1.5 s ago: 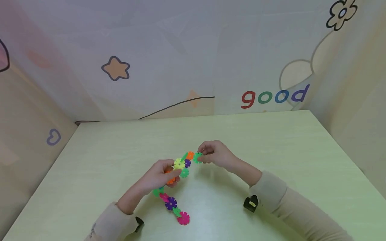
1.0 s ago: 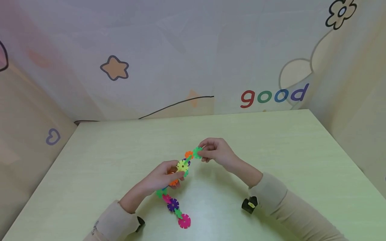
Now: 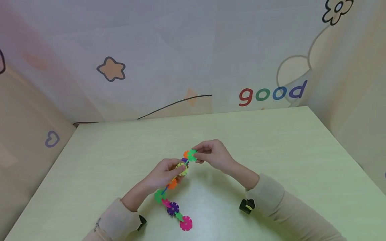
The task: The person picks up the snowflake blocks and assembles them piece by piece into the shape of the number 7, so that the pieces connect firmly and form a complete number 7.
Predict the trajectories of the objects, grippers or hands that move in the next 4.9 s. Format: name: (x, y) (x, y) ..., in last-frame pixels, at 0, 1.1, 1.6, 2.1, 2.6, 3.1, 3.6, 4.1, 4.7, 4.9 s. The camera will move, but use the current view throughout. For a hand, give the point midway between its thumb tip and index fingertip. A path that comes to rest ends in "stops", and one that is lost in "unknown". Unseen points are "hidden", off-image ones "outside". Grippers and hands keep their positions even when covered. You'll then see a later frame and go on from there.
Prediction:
multicolored snowflake block chain: (173, 183) (170, 186) (162, 184) (162, 183) (161, 183) (162, 183) (163, 183) (167, 182) (170, 182) (170, 183)
green snowflake block: (192, 155) (189, 157) (178, 153) (175, 151) (175, 152) (176, 152) (178, 154) (185, 155) (192, 159) (194, 161)
orange snowflake block: (187, 154) (187, 154) (187, 154) (187, 154) (187, 154) (189, 155) (193, 152) (197, 150) (203, 151) (203, 153)
left hand: (189, 168) (187, 169) (179, 163) (177, 161) (176, 162) (177, 163) (179, 164) (182, 166) (189, 165) (190, 166)
right hand: (195, 151) (194, 151) (193, 147) (192, 149) (191, 151) (193, 153) (196, 149) (201, 147) (206, 149) (206, 150)

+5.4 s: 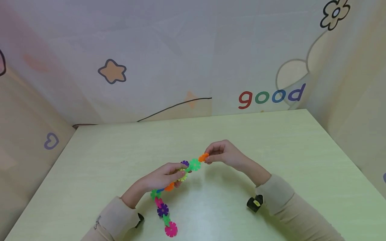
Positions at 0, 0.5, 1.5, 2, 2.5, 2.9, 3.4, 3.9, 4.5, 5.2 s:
multicolored snowflake block chain: (169, 186) (165, 192) (165, 191) (161, 190) (154, 188) (149, 186) (148, 186) (151, 188) (154, 191) (157, 194)
green snowflake block: (195, 165) (191, 168) (190, 166) (179, 163) (170, 159) (164, 156) (163, 157) (168, 161) (174, 165) (179, 171)
orange snowflake block: (203, 157) (200, 161) (197, 159) (184, 154) (174, 150) (167, 148) (167, 148) (172, 153) (180, 158) (186, 163)
purple snowflake block: (185, 164) (185, 164) (185, 164) (185, 164) (185, 164) (185, 164) (184, 165) (191, 161) (200, 161) (201, 157)
left hand: (191, 170) (196, 166) (195, 166) (185, 161) (175, 158) (169, 155) (169, 155) (174, 159) (178, 163) (184, 168)
right hand: (206, 155) (202, 159) (200, 157) (201, 154) (193, 157) (190, 159) (187, 163) (192, 160) (200, 158) (200, 153)

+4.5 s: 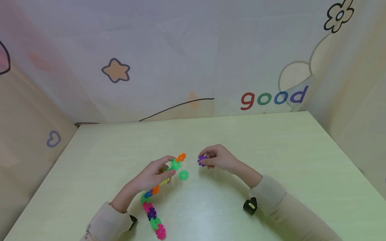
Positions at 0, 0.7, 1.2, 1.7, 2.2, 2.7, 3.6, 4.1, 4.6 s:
multicolored snowflake block chain: (156, 189) (158, 193) (161, 194) (161, 194) (162, 194) (162, 194) (161, 195) (153, 192) (149, 189)
green snowflake block: (176, 165) (181, 170) (184, 171) (184, 170) (185, 173) (183, 174) (181, 171) (168, 164) (161, 160)
orange snowflake block: (182, 157) (188, 163) (191, 164) (190, 164) (191, 164) (190, 163) (186, 161) (171, 154) (164, 149)
purple snowflake block: (202, 161) (203, 157) (200, 156) (199, 157) (198, 158) (198, 157) (192, 155) (175, 147) (167, 143)
left hand: (180, 163) (186, 168) (189, 168) (190, 166) (193, 166) (193, 161) (189, 156) (174, 150) (167, 145)
right hand: (201, 158) (202, 153) (199, 152) (198, 153) (197, 153) (197, 153) (201, 150) (195, 159) (189, 168)

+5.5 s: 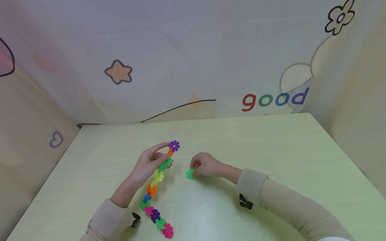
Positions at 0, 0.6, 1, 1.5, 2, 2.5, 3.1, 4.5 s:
multicolored snowflake block chain: (152, 190) (156, 191) (159, 193) (163, 194) stops
green snowflake block: (167, 162) (174, 167) (179, 170) (185, 173) stops
orange snowflake block: (171, 153) (179, 159) (186, 164) (193, 171) (195, 173) stops
purple snowflake block: (174, 146) (185, 152) (193, 159) (201, 166) (203, 170) stops
green snowflake block: (191, 174) (200, 166) (208, 162) (216, 161) (214, 164) (211, 165) (211, 164) (214, 167)
left hand: (173, 148) (184, 154) (192, 158) (201, 165) (203, 167) stops
right hand: (194, 170) (202, 163) (210, 160) (217, 159) (216, 163) (214, 165) (213, 163) (215, 166)

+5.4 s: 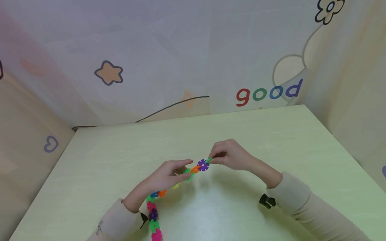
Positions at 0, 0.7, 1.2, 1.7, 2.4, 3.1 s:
multicolored snowflake block chain: (162, 193) (170, 187) (174, 189) (178, 187) (191, 155) (203, 155)
green snowflake block: (188, 173) (197, 171) (201, 173) (206, 174) (218, 161) (223, 173)
orange snowflake block: (195, 169) (205, 165) (208, 167) (213, 169) (226, 163) (231, 178)
purple snowflake block: (203, 165) (212, 161) (215, 163) (220, 166) (234, 163) (237, 184)
green snowflake block: (209, 161) (217, 158) (221, 159) (226, 162) (240, 163) (245, 190)
left hand: (194, 165) (171, 181) (164, 188) (165, 185) (177, 145) (187, 133)
right hand: (211, 160) (218, 156) (221, 157) (226, 160) (242, 162) (243, 181)

